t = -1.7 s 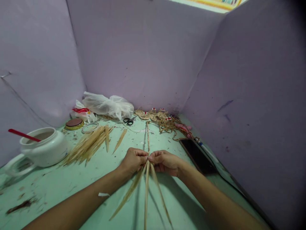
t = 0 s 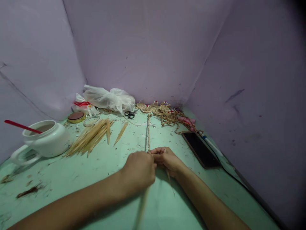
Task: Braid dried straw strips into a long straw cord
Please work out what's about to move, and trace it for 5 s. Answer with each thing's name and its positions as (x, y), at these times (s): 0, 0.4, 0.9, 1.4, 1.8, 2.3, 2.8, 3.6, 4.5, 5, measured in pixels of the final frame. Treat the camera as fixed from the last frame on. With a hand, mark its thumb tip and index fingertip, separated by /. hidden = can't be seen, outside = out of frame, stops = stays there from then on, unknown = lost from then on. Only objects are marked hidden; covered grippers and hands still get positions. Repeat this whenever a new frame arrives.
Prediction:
braided straw cord with loose ends: (149, 148) (149, 149) (151, 152) (151, 151) (151, 152) (150, 153) (150, 151) (151, 154) (151, 152) (150, 155)
right hand: (148, 158)/(149, 156) (148, 158)/(149, 157) (155, 161)/(154, 165) (153, 157)/(155, 165) (151, 157)/(154, 161) (153, 160)/(152, 160) (152, 158)/(153, 159) (156, 160)/(155, 165) (152, 157)/(153, 162) (152, 162)/(152, 164)

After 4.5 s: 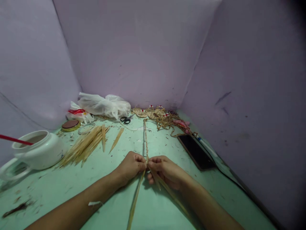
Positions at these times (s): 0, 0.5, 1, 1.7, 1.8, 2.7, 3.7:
left hand: (147, 167)/(146, 170) (143, 171)/(143, 179) (146, 160)/(144, 166) (143, 170)/(141, 174) (143, 171)/(142, 175) (145, 173)/(143, 178) (151, 170)/(148, 175)
right hand: (148, 162)/(149, 167) (148, 168)/(149, 170) (145, 165)/(149, 169) (150, 170)/(150, 173) (150, 172)/(151, 175) (148, 169)/(150, 172) (146, 170)/(148, 169)

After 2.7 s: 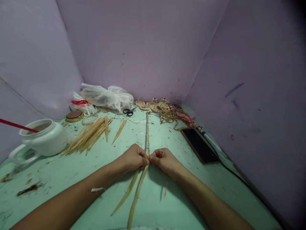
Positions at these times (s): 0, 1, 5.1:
braided straw cord with loose ends: (149, 153) (148, 151) (132, 123)
left hand: (147, 164)/(145, 168) (153, 161)/(150, 166) unknown
right hand: (150, 160)/(152, 163) (148, 161)/(150, 160) (188, 91)/(187, 94)

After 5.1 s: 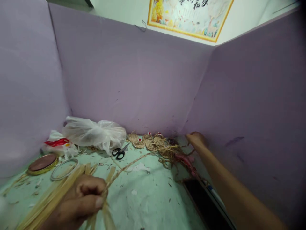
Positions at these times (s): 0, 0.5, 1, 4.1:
braided straw cord with loose ends: (122, 170) (117, 159) (136, 160) (142, 156)
right hand: (186, 133)/(185, 135) (140, 162)/(140, 167) (140, 155)/(135, 165) (146, 159)/(146, 158)

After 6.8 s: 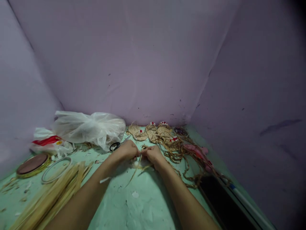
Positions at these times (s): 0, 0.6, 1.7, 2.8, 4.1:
right hand: (143, 154)/(142, 155) (145, 154)/(145, 155) (146, 161)/(145, 162) (144, 156)/(143, 157) (144, 159)/(145, 160)

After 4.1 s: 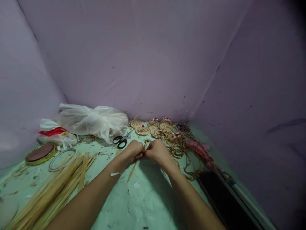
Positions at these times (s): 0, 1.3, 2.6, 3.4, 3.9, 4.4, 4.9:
braided straw cord with loose ends: (144, 149) (144, 150) (149, 145) (144, 151) stops

